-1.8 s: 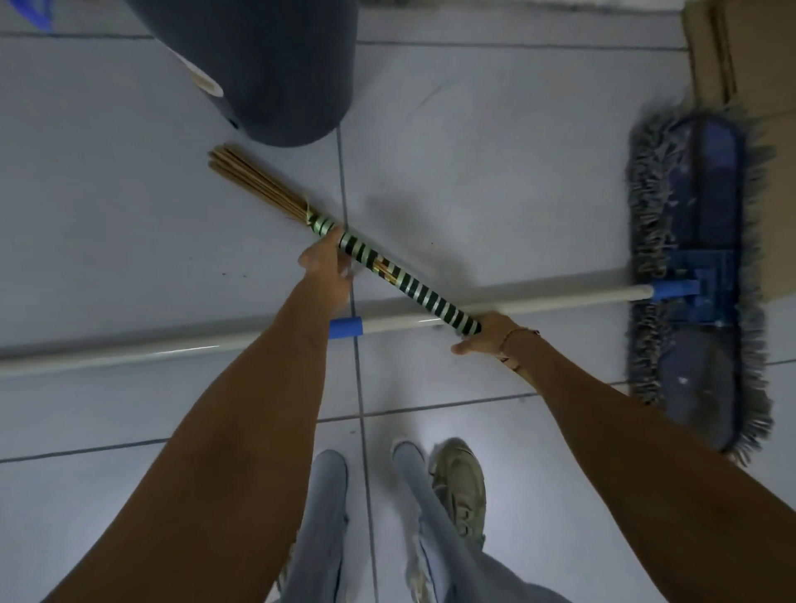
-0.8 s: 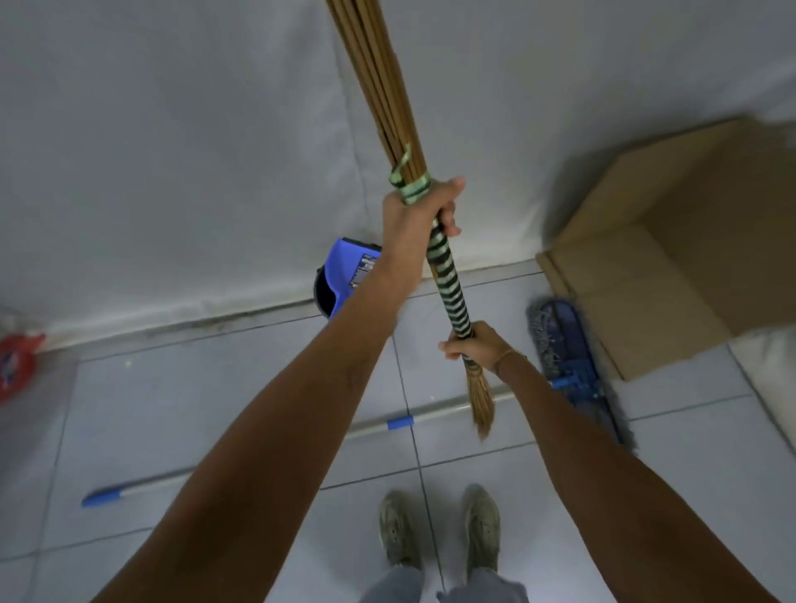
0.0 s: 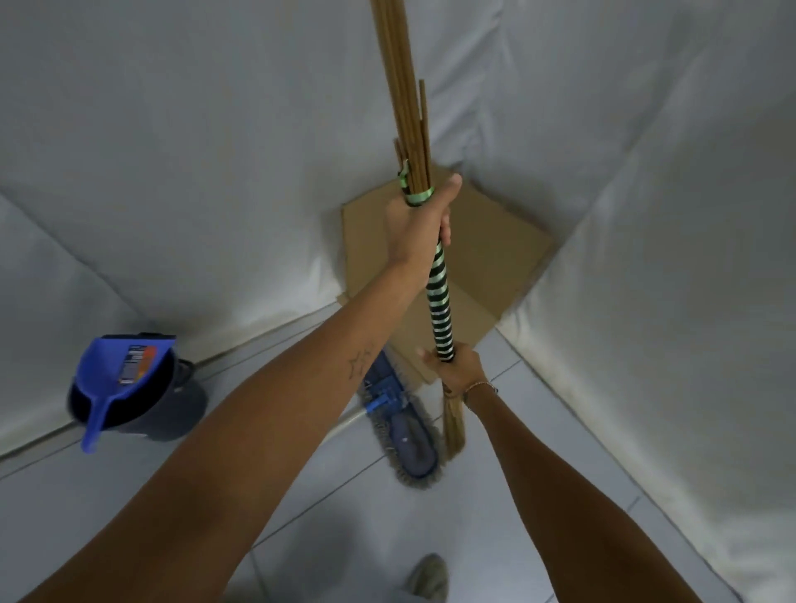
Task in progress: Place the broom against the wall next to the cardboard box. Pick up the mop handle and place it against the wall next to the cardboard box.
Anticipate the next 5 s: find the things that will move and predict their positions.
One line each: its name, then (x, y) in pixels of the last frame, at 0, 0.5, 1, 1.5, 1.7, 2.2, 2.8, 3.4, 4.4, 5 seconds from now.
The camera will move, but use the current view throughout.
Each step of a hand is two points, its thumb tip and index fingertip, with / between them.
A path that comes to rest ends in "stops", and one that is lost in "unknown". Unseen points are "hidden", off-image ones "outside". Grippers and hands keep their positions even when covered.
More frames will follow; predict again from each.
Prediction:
stick broom with striped handle: (438, 298) (536, 253) (523, 173) (492, 169) (470, 181) (424, 225) (418, 224) (426, 233) stops
left hand: (459, 188)/(443, 214) (630, 139)/(617, 153) (593, 56)/(587, 60) (547, 53)/(544, 59) (510, 70)/(503, 83) (443, 132)/(437, 140) (438, 146)/(430, 149) (404, 186)/(403, 190) (298, 510)/(256, 507) (74, 593)/(28, 586)
right hand: (417, 352)/(436, 364) (516, 288)/(528, 305) (520, 196)/(534, 208) (500, 175)/(511, 180) (476, 179)/(493, 175) (436, 213)/(438, 216) (426, 207)/(433, 216) (434, 201)/(437, 209) (343, 392)/(350, 391) (175, 492)/(194, 492)

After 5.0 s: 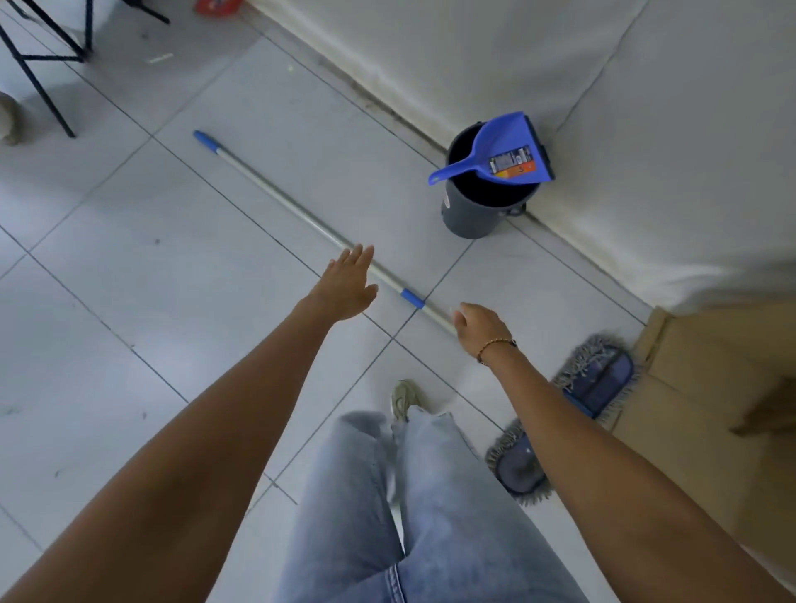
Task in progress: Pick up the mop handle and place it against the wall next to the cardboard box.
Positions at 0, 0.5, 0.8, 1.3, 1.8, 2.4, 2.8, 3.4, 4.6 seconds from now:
blue flat mop with white pole: (412, 298) (412, 298) (412, 298) (414, 289) (456, 235) (531, 139) (728, 236) outside outside
left hand: (374, 285)/(366, 245) (316, 234)/(322, 231) (343, 235)/(341, 239) (347, 216)/(349, 223) (409, 41)/(394, 74) unknown
right hand: (458, 310)/(463, 327) (396, 247)/(414, 250) (389, 293)/(413, 283) (411, 303)/(420, 304) (455, 265)/(460, 262) (498, 154)/(501, 173) (666, 213)/(666, 235) outside outside

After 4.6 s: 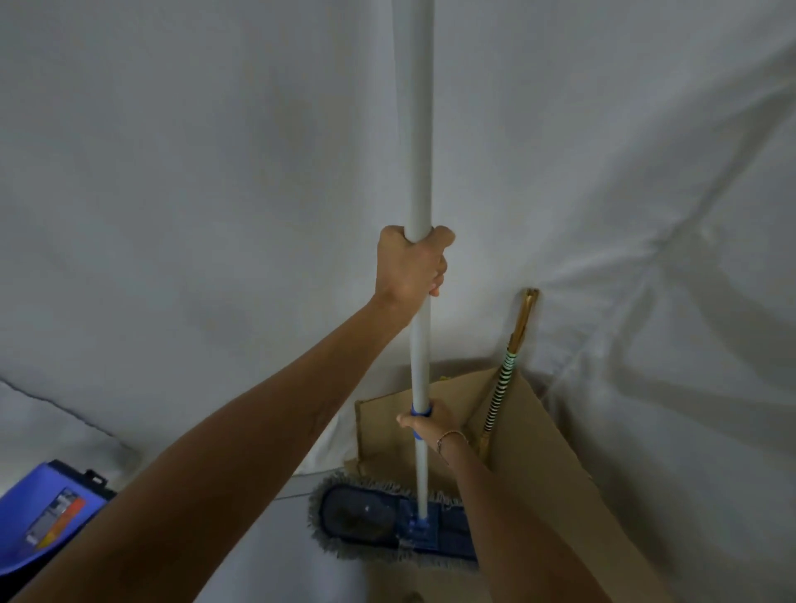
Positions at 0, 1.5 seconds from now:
blue flat mop with white pole: (420, 412) (426, 380)
left hand: (447, 236)/(435, 257) (449, 254)/(439, 261)
right hand: (398, 419)/(411, 418) (406, 400)/(414, 396)

